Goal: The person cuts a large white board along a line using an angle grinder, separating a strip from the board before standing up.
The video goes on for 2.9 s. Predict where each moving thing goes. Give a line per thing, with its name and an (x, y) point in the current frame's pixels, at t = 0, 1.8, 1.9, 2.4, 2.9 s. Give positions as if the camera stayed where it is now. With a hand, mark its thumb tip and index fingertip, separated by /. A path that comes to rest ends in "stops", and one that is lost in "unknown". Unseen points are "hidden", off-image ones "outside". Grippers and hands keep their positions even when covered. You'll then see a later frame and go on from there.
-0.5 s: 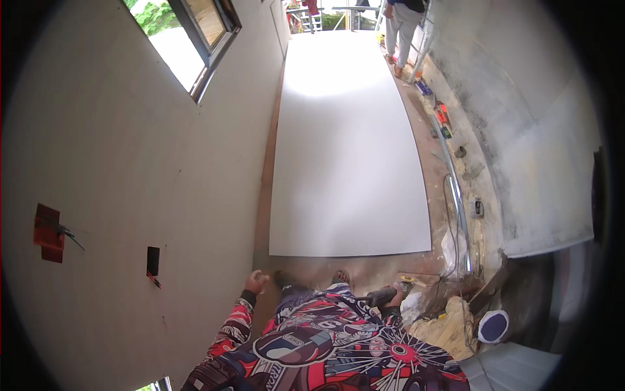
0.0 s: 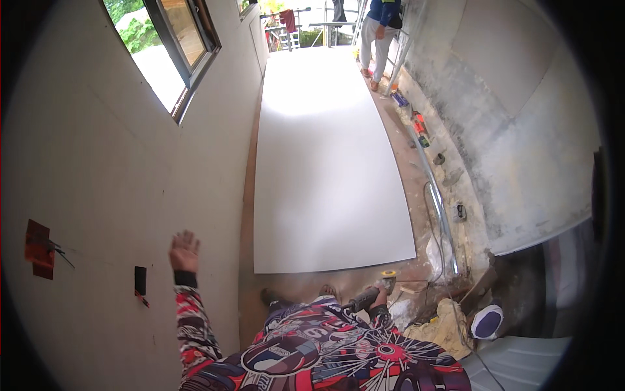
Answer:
angle grinder with yellow disc: (372, 294) (365, 276) (369, 279) (369, 285) (364, 295)
left hand: (172, 236)/(179, 231) (200, 228)/(211, 230) (236, 261)/(240, 265) (251, 308)/(249, 308) (262, 305)/(259, 300)
right hand: (377, 283)/(374, 284) (366, 267)/(364, 268) (368, 269)/(366, 270) (370, 275)/(368, 276) (365, 286)/(365, 288)

